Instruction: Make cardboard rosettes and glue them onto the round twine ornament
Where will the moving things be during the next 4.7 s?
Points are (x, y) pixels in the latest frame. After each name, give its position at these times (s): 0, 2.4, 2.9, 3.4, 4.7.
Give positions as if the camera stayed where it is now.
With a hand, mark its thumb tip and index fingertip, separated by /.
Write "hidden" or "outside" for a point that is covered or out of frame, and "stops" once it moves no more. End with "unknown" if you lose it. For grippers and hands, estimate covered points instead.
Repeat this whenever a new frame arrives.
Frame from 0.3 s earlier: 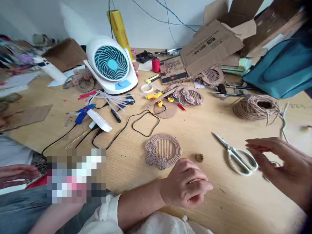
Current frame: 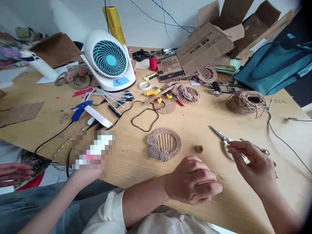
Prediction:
teal zip bag: (275, 65) (273, 56) (261, 79) (235, 129) (275, 117)
left hand: (210, 192)/(218, 189) (186, 142)/(195, 141) (205, 133)/(214, 127) (184, 132)/(185, 131) (236, 140)/(253, 137)

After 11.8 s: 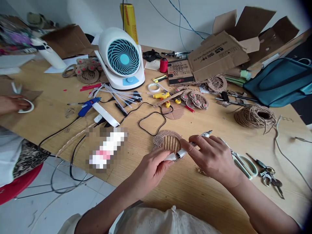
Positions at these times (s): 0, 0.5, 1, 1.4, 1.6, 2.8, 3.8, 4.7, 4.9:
white marker pen: (191, 146) (193, 153) (199, 131) (223, 134) (211, 130) (192, 114) (196, 112) (184, 122) (184, 121)
flat cardboard disc: (173, 111) (173, 111) (173, 111) (175, 111) (176, 114) stops
left hand: (171, 161)/(177, 160) (172, 162)/(174, 164) (170, 125)/(173, 121) (180, 124)/(181, 118) (179, 130)/(182, 125) (169, 121)/(168, 110) (178, 122)/(175, 127) (175, 123)/(177, 125) (174, 122)/(177, 125)
right hand: (192, 147)/(182, 142) (189, 155)/(180, 148) (197, 132)/(192, 125) (215, 137)/(213, 127) (206, 136)/(202, 128) (194, 119)/(190, 114) (198, 115)/(195, 113) (192, 127)/(186, 123) (192, 127)/(185, 121)

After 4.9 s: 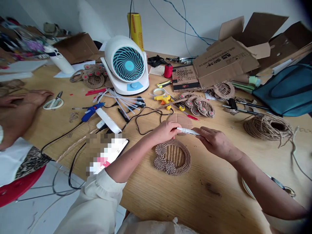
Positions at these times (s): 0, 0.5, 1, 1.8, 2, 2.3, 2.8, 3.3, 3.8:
white marker pen: (189, 131) (186, 123) (193, 125) stops
small curled corrugated cardboard strip: (212, 189) (212, 189) (212, 189) (207, 185) (194, 178) (188, 163) (197, 166) (198, 174) (192, 188)
round twine ornament: (175, 157) (175, 156) (175, 156) (174, 156) (175, 155) (170, 150) (169, 149) (171, 153) (171, 153)
cardboard rosette: (170, 168) (170, 168) (170, 167) (170, 168) (170, 167) (166, 162) (173, 170) (175, 176) (175, 176)
left hand: (179, 131)/(182, 134) (168, 151)/(169, 138) (169, 177)/(173, 146) (165, 177)/(171, 160) (169, 175)/(171, 163) (165, 167)/(164, 159) (170, 176)/(172, 165) (173, 158)/(175, 154) (185, 173)/(185, 159)
right hand: (198, 137)/(191, 130) (192, 125)/(188, 118) (231, 197)/(224, 183) (205, 182)/(204, 183) (194, 181)/(192, 178) (188, 167)/(186, 162) (198, 169)/(195, 161) (199, 178)/(198, 171) (192, 187)/(189, 182)

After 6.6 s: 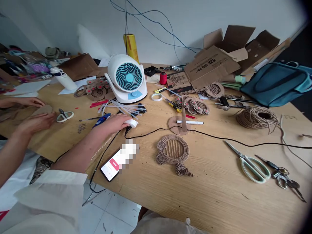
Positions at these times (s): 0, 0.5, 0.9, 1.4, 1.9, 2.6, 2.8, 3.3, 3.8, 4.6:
small curled corrugated cardboard strip: (189, 174) (189, 174) (189, 174) (189, 174) (189, 174) (189, 174) (189, 174) (186, 184) (205, 176) (204, 180)
yellow hot glue gun: hidden hidden hidden (231, 177) (263, 160) (264, 154) (251, 169) (225, 152) (227, 149) (227, 149)
white power strip: (128, 122) (137, 120) (132, 121) stops
left hand: (128, 124)/(132, 121) (140, 121)/(143, 116) (168, 163)/(172, 161) (185, 179)/(186, 167) (183, 173)/(182, 161) (177, 166)/(176, 162) (178, 163)/(173, 166) (188, 186)/(189, 177) (204, 178)/(205, 179) (200, 178)/(202, 178)

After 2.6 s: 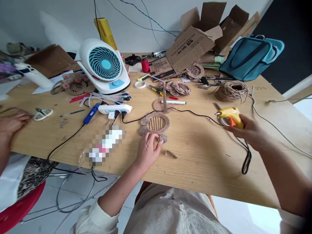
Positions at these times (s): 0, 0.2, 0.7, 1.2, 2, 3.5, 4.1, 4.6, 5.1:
small curled corrugated cardboard strip: (171, 154) (171, 154) (169, 155) (186, 146) (184, 149) (190, 138) (189, 140) (185, 142) (185, 140)
yellow hot glue gun: (230, 116) (217, 128) (203, 123) (202, 119) stops
cardboard rosette: (145, 121) (145, 121) (145, 121) (145, 121) (145, 121) (174, 139) (153, 126) hidden hidden
left hand: (160, 141)/(159, 138) (162, 139)/(157, 143) (170, 155)/(170, 148) (183, 147)/(184, 147) (180, 147)/(182, 146) (175, 144)/(178, 135) (158, 130)/(159, 120) (182, 143)/(187, 136) (183, 141)/(183, 141)
right hand: (224, 126)/(231, 125) (211, 139)/(218, 136) (200, 131)/(208, 123) (192, 143)/(189, 139) (186, 146)/(186, 147) (192, 137)/(190, 136) (192, 138)/(190, 136) (188, 139)/(185, 139) (185, 140)/(185, 140)

